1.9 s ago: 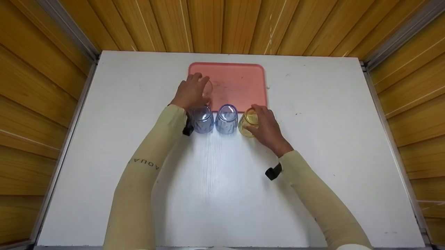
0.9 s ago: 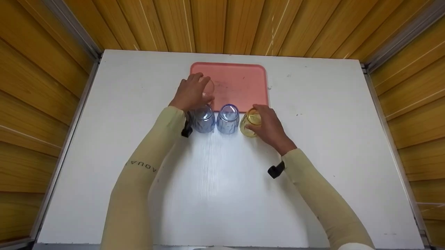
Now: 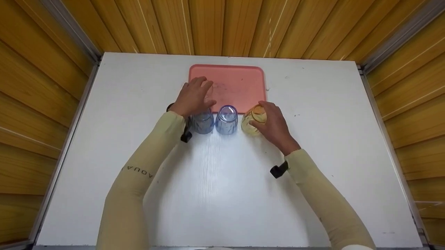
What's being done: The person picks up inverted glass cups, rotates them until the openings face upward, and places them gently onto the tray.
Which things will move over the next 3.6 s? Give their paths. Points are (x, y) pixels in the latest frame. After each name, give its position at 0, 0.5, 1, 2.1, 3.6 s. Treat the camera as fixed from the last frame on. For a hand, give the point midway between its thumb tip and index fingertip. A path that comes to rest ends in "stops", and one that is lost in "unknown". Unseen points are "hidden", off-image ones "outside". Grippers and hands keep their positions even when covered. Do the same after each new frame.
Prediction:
amber glass cup: (254, 120) (257, 116) (259, 113) (262, 106) (256, 103)
left hand: (219, 96) (220, 96) (223, 99) (229, 101) (237, 104)
right hand: (258, 114) (262, 111) (265, 107) (268, 103) (264, 102)

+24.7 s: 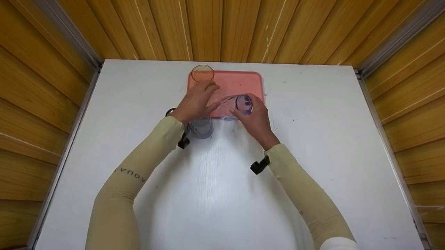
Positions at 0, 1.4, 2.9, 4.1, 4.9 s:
left hand: (224, 99) (230, 107) (231, 105) (233, 102) (233, 101)
right hand: (242, 104) (244, 99) (248, 98) stops

